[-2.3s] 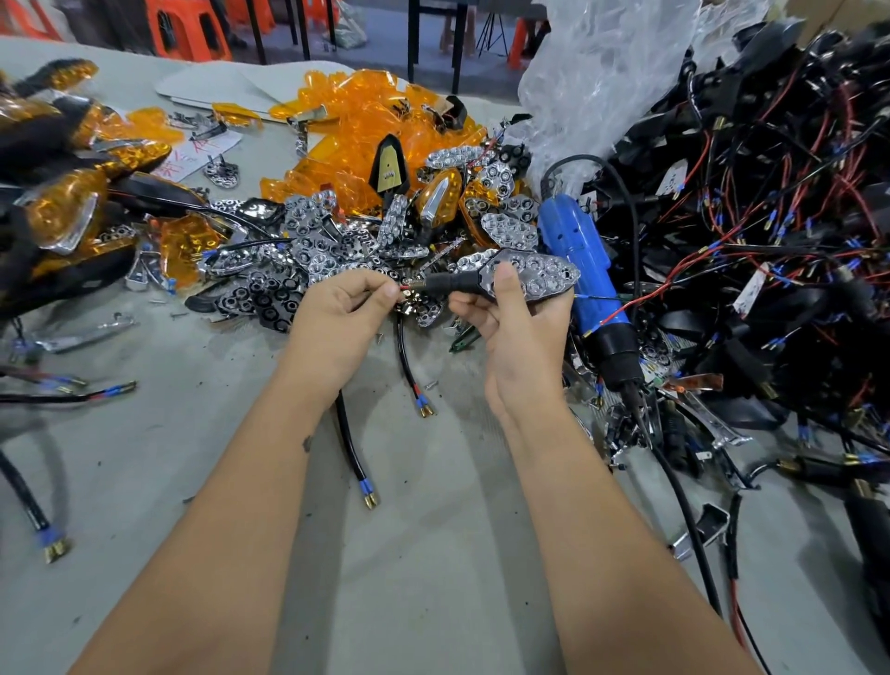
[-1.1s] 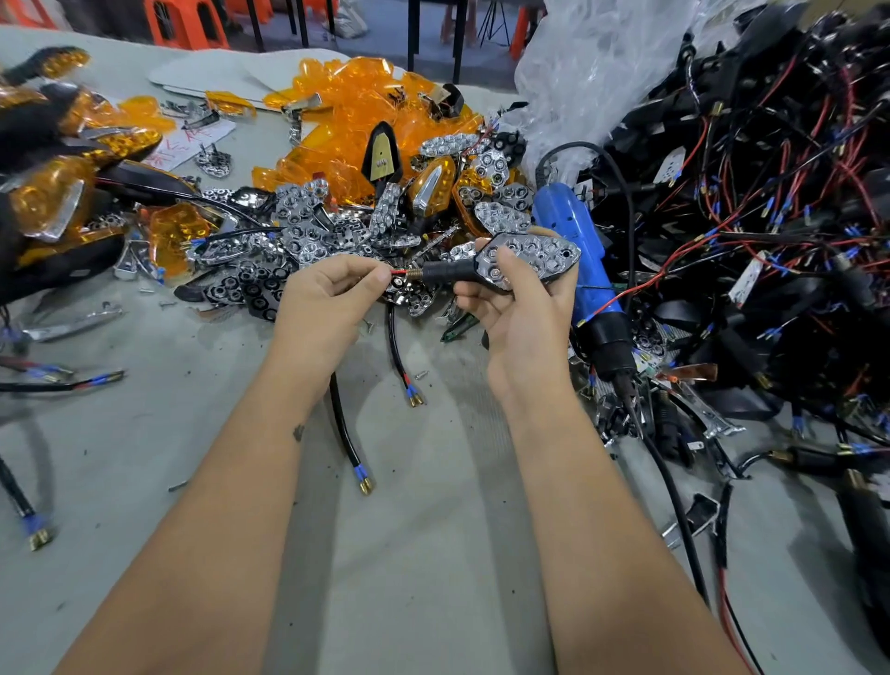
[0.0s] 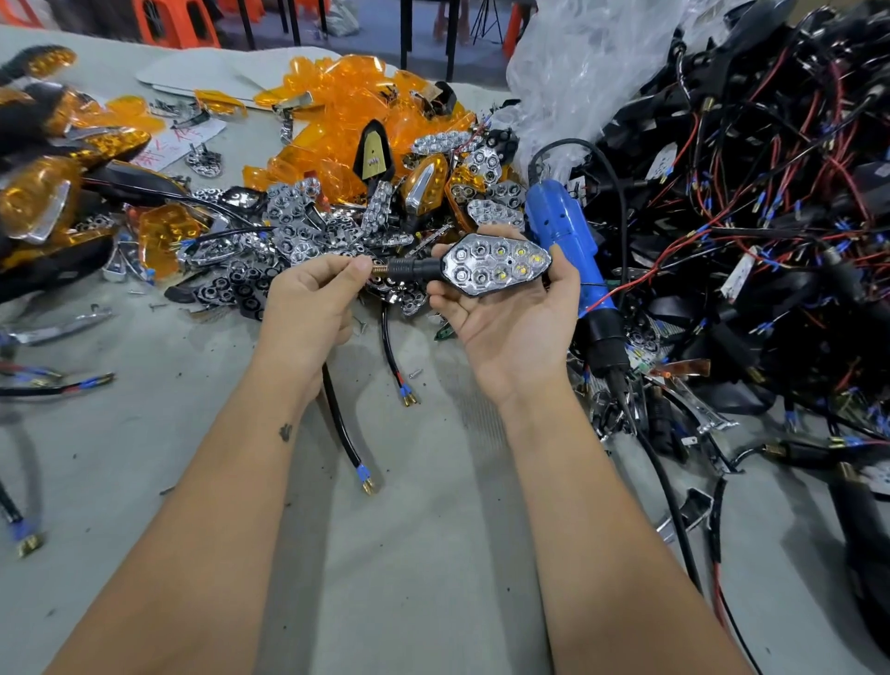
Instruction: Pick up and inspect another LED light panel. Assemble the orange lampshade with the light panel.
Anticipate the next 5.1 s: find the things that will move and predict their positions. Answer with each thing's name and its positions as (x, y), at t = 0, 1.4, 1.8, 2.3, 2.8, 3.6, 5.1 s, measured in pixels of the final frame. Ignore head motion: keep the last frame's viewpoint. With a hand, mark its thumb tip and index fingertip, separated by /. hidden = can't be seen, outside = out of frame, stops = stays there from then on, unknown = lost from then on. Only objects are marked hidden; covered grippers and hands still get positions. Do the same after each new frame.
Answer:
LED light panel in black housing with cable: (489, 264) (493, 244) (486, 245) (409, 280) (404, 286) (377, 286) (365, 294)
left hand: (363, 259)/(370, 274) (441, 355)/(420, 370) (501, 391)/(488, 393) (396, 240)/(431, 254) (403, 258)/(427, 257) (374, 249)/(387, 275) (357, 260)/(355, 259)
right hand: (529, 242)/(472, 237) (491, 234)/(482, 245) (478, 238)/(475, 263) (396, 273)/(388, 269) (397, 290)/(403, 286) (401, 285)/(392, 294) (336, 181)/(314, 139)

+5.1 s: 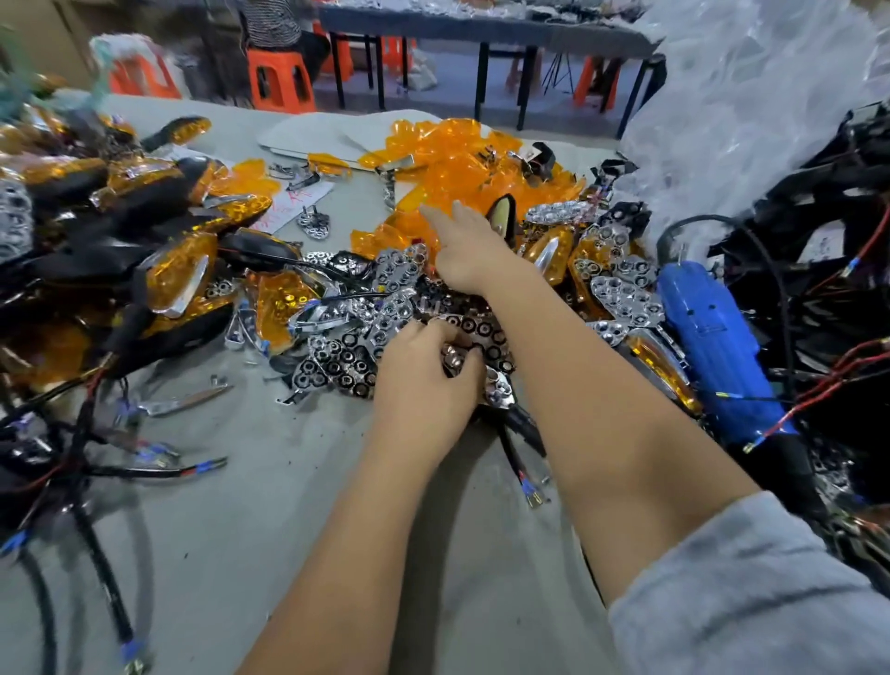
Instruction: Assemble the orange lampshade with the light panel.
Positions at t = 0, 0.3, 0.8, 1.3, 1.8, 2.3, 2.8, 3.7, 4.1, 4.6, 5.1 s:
LED light panel in black housing with cable: (476, 379) (473, 380) (474, 386) (528, 458) (595, 539) stops
orange lampshade: hidden (442, 259) (509, 242) (565, 346) (488, 382) (482, 380) (496, 353) (570, 403) (566, 392) (564, 371) (545, 369)
chrome trim strip: hidden hidden hidden hidden hidden hidden (601, 396) (645, 361) (584, 368) (595, 357) (576, 370)
left hand: (471, 343)/(469, 342) (467, 342)/(468, 338) (458, 336)/(454, 328) (507, 346)/(507, 317) (453, 333)/(491, 348) (441, 332)/(473, 338) (478, 349)/(470, 317) (575, 397)/(584, 380) (577, 382)/(542, 365) (576, 391)/(591, 370) (539, 369)/(561, 359)
right hand: (444, 251)/(425, 209) (461, 262)/(429, 241) (504, 249)/(499, 219) (566, 386)/(560, 342) (600, 391)/(599, 349) (581, 417)/(573, 373) (593, 397)/(589, 395) (646, 375)/(644, 359) (595, 395)/(584, 377) (592, 378)/(593, 378) (580, 394)/(586, 388)

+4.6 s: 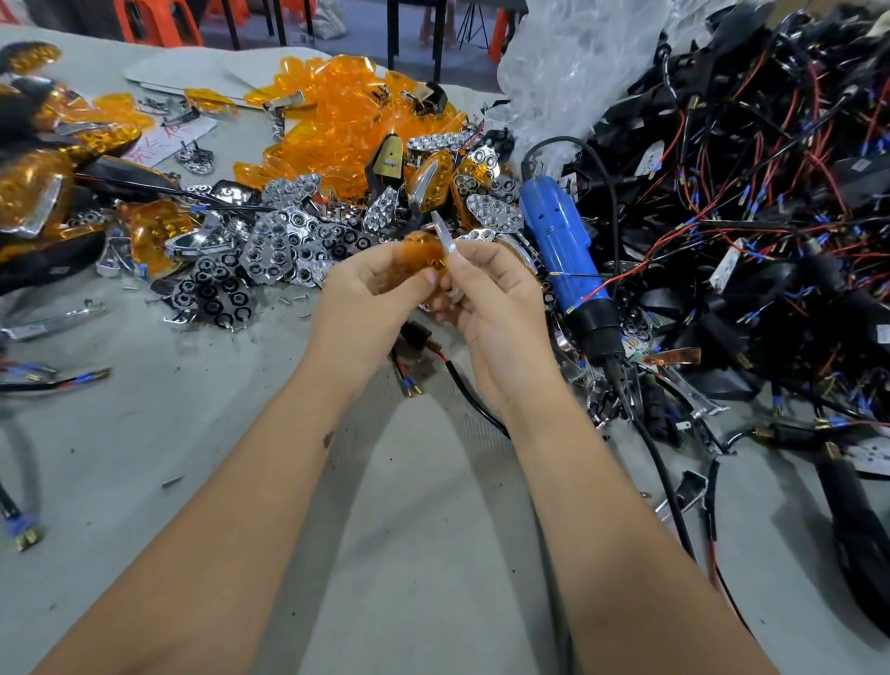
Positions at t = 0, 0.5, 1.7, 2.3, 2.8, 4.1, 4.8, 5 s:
LED light panel in black housing with cable: (403, 330) (403, 330) (403, 330) (403, 330) (403, 330) (403, 330) (356, 269) (356, 268)
orange lampshade: (421, 255) (406, 255) (394, 259) (391, 235) (392, 244) (449, 258) (448, 260) (460, 249)
chrome trim strip: (445, 239) (429, 252) (425, 274) (413, 253) (417, 258) (460, 264) (462, 268) (476, 260)
left hand: (434, 273)/(443, 252) (404, 259)/(418, 245) (415, 256)/(409, 251) (391, 236)/(386, 224) (396, 238)/(391, 232) (265, 225)/(287, 228) (377, 277)/(365, 251) (376, 268)/(366, 244)
right hand: (446, 260)/(444, 257) (437, 274)/(437, 265) (416, 287)/(415, 272) (439, 253)/(434, 235) (441, 255)/(435, 257) (425, 277)/(461, 230) (423, 277)/(448, 236) (434, 263)/(459, 230)

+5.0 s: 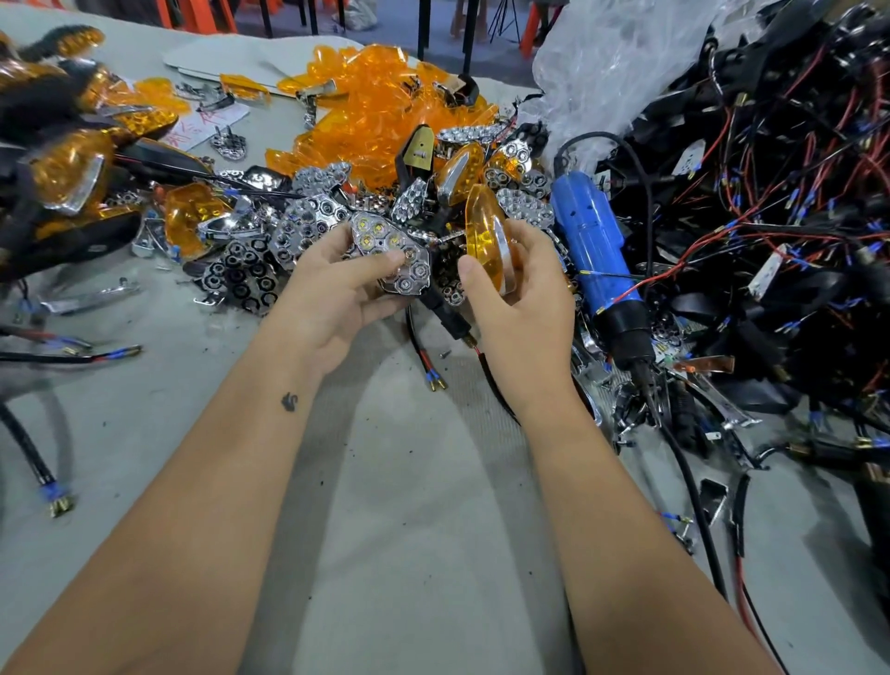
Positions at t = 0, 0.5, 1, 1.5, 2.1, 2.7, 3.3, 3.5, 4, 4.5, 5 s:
LED light panel in black housing with cable: (389, 255) (412, 266) (422, 272) (428, 270) (435, 268) (437, 270) (433, 284) (431, 281) (411, 278) (382, 292) (386, 285)
orange lampshade: (489, 242) (467, 241) (433, 264) (439, 259) (447, 258) (447, 259) (439, 266) (436, 263) (417, 258) (389, 272) (392, 266)
chrome trim strip: (505, 255) (483, 249) (448, 260) (453, 258) (462, 256) (462, 257) (443, 251) (439, 248) hidden hidden hidden
left hand: (403, 259)/(393, 234) (408, 249)/(393, 253) (388, 244)/(432, 222) (403, 238)/(434, 218) (422, 253)/(431, 224) (423, 254)/(430, 229) (426, 252)/(434, 240) (421, 247)/(430, 237) (355, 200)/(422, 238) (326, 201)/(376, 257) (340, 188)/(376, 245)
right hand: (462, 255)/(489, 223) (448, 258)/(464, 230) (425, 286)/(444, 232) (427, 283)/(447, 230) (439, 276)/(443, 232) (440, 273)/(438, 223) (410, 308)/(445, 238) (405, 297)/(440, 237) (391, 293)/(410, 254) (360, 307)/(385, 283) (365, 291)/(394, 267)

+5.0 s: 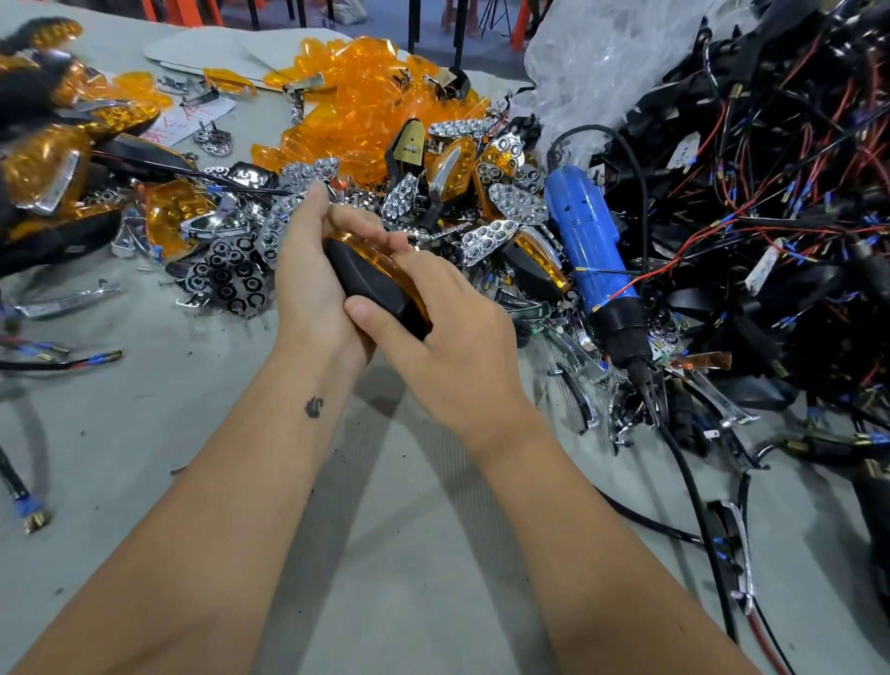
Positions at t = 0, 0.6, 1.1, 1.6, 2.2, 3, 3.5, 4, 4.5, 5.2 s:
LED light panel in black housing with cable: (375, 285) (435, 254) (442, 283) (443, 266) (430, 259) (421, 266) (443, 257) (431, 248) (453, 259) (325, 258)
orange lampshade: (382, 264) hidden hidden hidden hidden hidden (414, 259) (413, 250) (437, 249) (298, 267)
chrome trim strip: hidden hidden hidden hidden hidden hidden (410, 300) (402, 274) hidden hidden
left hand: (327, 183)/(365, 243) (407, 206)/(454, 211) (444, 222)/(475, 215) (424, 222)/(472, 217) (405, 190)/(463, 225) (403, 193)/(426, 213) (402, 201)/(458, 216) (411, 203)/(426, 192) (411, 212)/(443, 212) (309, 207)/(335, 225)
right hand: (354, 291)/(385, 265) (437, 236)/(431, 263) (457, 208)/(435, 272) (395, 224)/(437, 282) (395, 220)/(398, 255) (416, 251)/(402, 241) (454, 222)/(403, 253) (424, 231)/(409, 255) (411, 247)/(424, 274) (479, 255)/(464, 280)

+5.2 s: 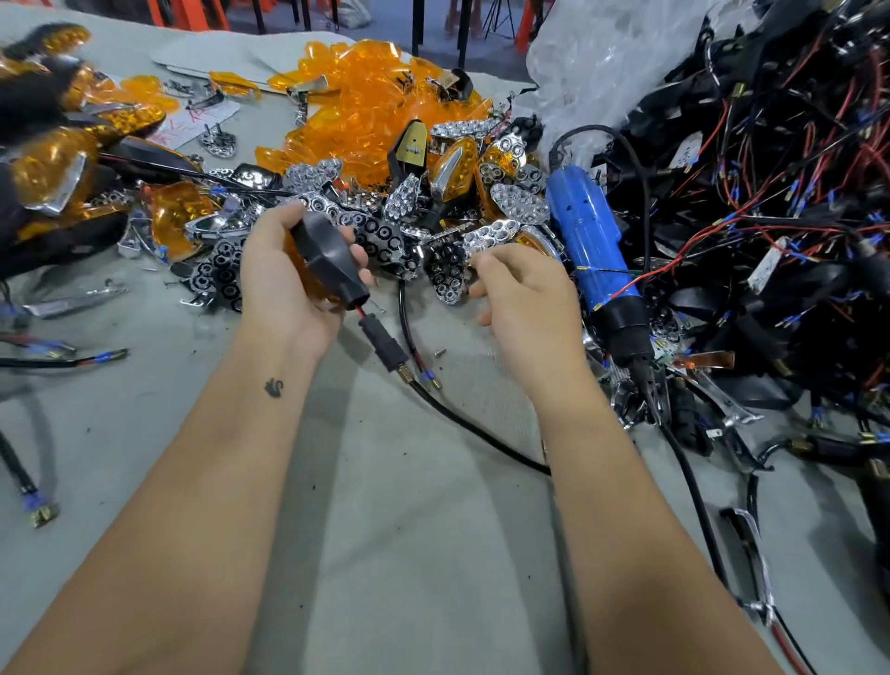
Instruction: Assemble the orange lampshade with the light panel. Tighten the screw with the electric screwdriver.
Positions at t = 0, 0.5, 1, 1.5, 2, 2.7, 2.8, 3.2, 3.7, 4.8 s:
LED light panel in black housing with cable: (328, 257) (315, 261) (390, 264) (393, 270) (417, 281) (416, 289) (414, 290) (410, 289) (400, 281) (395, 282)
orange lampshade: (302, 267) (297, 280) (363, 275) (366, 274) hidden hidden hidden hidden hidden hidden
small screw: hidden hidden hidden (444, 250) (463, 237) (434, 253) (432, 254) (424, 251) hidden hidden
blue electric screwdriver: (595, 262) (595, 262) (595, 262) (595, 262) (595, 262) (595, 262) (595, 262) (595, 262) (595, 262) (593, 283)
left hand: (312, 207)/(338, 225) (311, 199)/(331, 227) (380, 213)/(410, 239) (382, 219)/(416, 236) (415, 219)/(442, 247) (419, 228)/(463, 263) (420, 230)/(463, 264) (418, 230)/(454, 266) (399, 226)/(434, 249) (395, 227)/(429, 249)
right hand: (480, 255)/(466, 280) (453, 350)/(423, 351) (417, 302)/(417, 301) (448, 258)/(438, 247) (465, 250)/(466, 234) (446, 265)/(438, 253) (445, 266)/(435, 251) (453, 265)/(430, 253) (472, 248)/(446, 235) (565, 275)/(611, 247)

